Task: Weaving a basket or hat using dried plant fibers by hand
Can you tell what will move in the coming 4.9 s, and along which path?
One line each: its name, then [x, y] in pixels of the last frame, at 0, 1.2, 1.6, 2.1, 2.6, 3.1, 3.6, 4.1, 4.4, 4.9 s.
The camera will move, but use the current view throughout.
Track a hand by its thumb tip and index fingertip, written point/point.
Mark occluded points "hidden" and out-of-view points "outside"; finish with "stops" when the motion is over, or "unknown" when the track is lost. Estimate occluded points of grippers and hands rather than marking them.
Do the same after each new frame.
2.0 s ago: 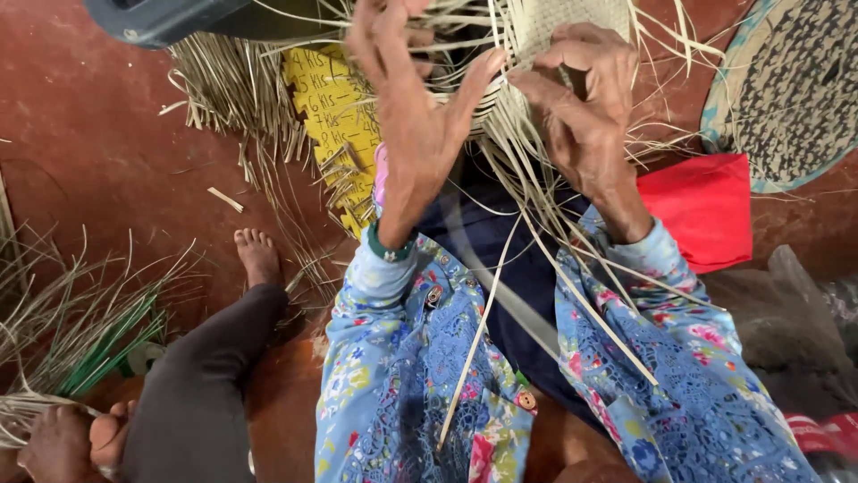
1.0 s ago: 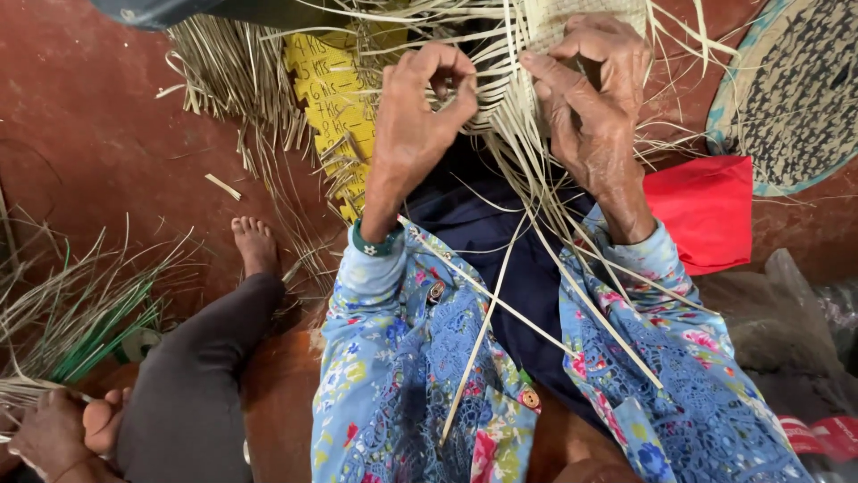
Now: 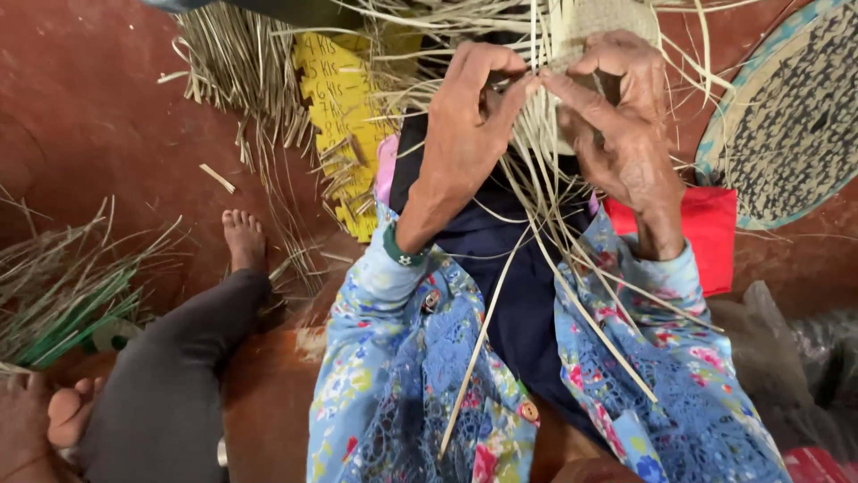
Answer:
partly woven straw basket with loose fiber ends: [563, 70] [560, 67] [579, 59] [573, 75] [577, 68] [575, 69] [581, 67] [591, 66] [595, 71] [602, 71]
left hand: [532, 89]/[519, 75] [516, 95]/[512, 83] [527, 91]/[513, 82] [532, 102]/[530, 51] [532, 100]/[534, 43] [546, 84]/[526, 31] [542, 87]/[546, 36] [551, 80]/[539, 61] [559, 71]/[536, 55] [572, 89]/[526, 63]
right hand: [568, 117]/[540, 83] [525, 76]/[533, 72] [534, 117]/[534, 108] [560, 51]/[571, 37] [542, 87]/[549, 71] outside [597, 39]/[587, 29] [554, 84]/[564, 75] [554, 104]/[558, 95] [583, 82]/[578, 58]

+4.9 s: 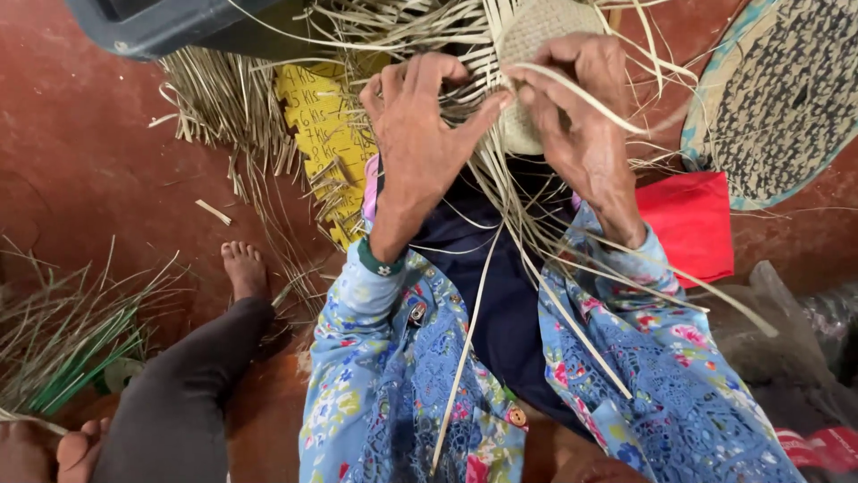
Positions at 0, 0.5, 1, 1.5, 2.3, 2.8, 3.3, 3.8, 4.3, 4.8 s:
partly woven straw basket with loose fiber ends: [534, 78] [522, 79] [516, 83] [511, 81] [524, 79] [522, 71] [516, 72] [518, 72] [515, 83] [521, 90]
left hand: [508, 98]/[462, 78] [517, 95]/[458, 64] [506, 97]/[451, 80] [500, 100]/[455, 95] [504, 94]/[433, 7] [498, 61]/[430, 29] [462, 97]/[452, 97] [330, 121]/[322, 111] [477, 100]/[461, 94] [480, 96]/[460, 87]
right hand: [518, 90]/[509, 68] [500, 85]/[485, 74] [503, 92]/[484, 76] [488, 96]/[468, 79] [654, 60]/[664, 80] [498, 91]/[489, 82] [501, 117]/[484, 82] [501, 110]/[482, 87] [488, 106]/[481, 92] [480, 57]/[476, 15]

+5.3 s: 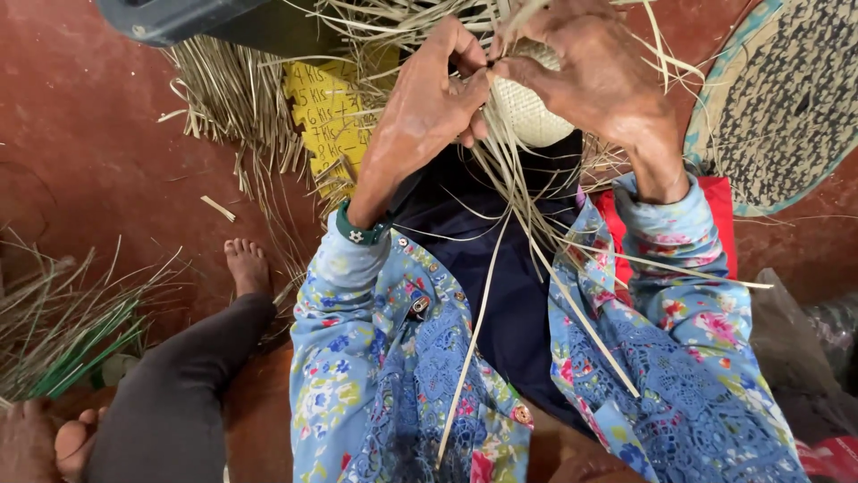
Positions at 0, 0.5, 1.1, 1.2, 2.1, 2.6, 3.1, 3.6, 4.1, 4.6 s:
left hand: [492, 79]/[474, 67] [488, 91]/[480, 67] [500, 81]/[478, 68] [503, 80]/[476, 70] [514, 67]/[496, 28] [509, 72]/[492, 25] [510, 68]/[499, 10] [506, 73]/[497, 40] [516, 74]/[484, 43] [504, 63]/[473, 56]
right hand: [504, 73]/[509, 52] [505, 67]/[507, 57] [519, 73]/[523, 81] [518, 50]/[517, 44] [508, 57]/[507, 34] [520, 78]/[519, 72] outside [513, 58]/[524, 28] [503, 86]/[514, 70] [850, 155]/outside

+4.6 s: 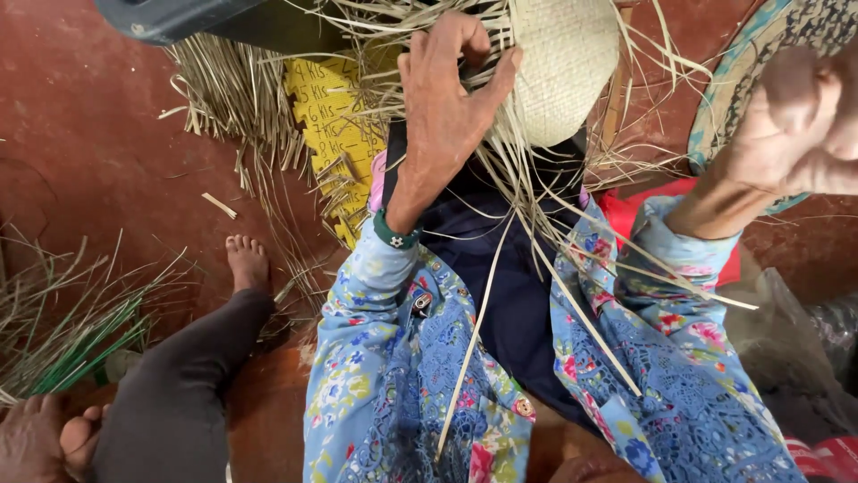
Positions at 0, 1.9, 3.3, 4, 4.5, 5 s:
left hand: [520, 61]/[489, 54] [529, 65]/outside [480, 85]/[472, 81] [411, 105]/[409, 109] [499, 61]/[486, 47] [502, 61]/[499, 40]
right hand: outside [694, 44]/[684, 41] [521, 69]/[509, 50] [526, 68]/[521, 48] [532, 95]/[517, 54] [520, 67]/[509, 11]

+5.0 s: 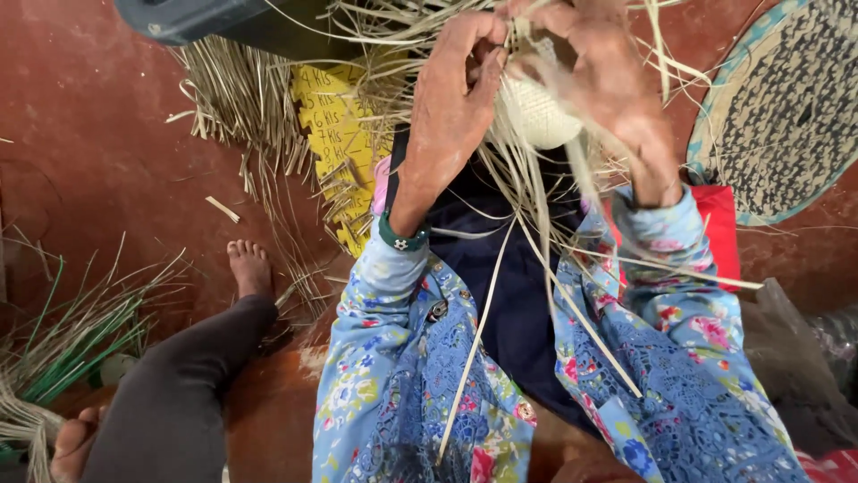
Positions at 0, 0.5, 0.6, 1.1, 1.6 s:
left hand: [504, 60]/[501, 39] [504, 75]/[504, 46] [503, 78]/[502, 49] [514, 77]/[512, 46] [525, 66]/[508, 38]
right hand: [520, 67]/[510, 11] [525, 56]/[523, 6] [520, 55]/[516, 11] [525, 83]/[522, 80] [521, 39]/[524, 23]

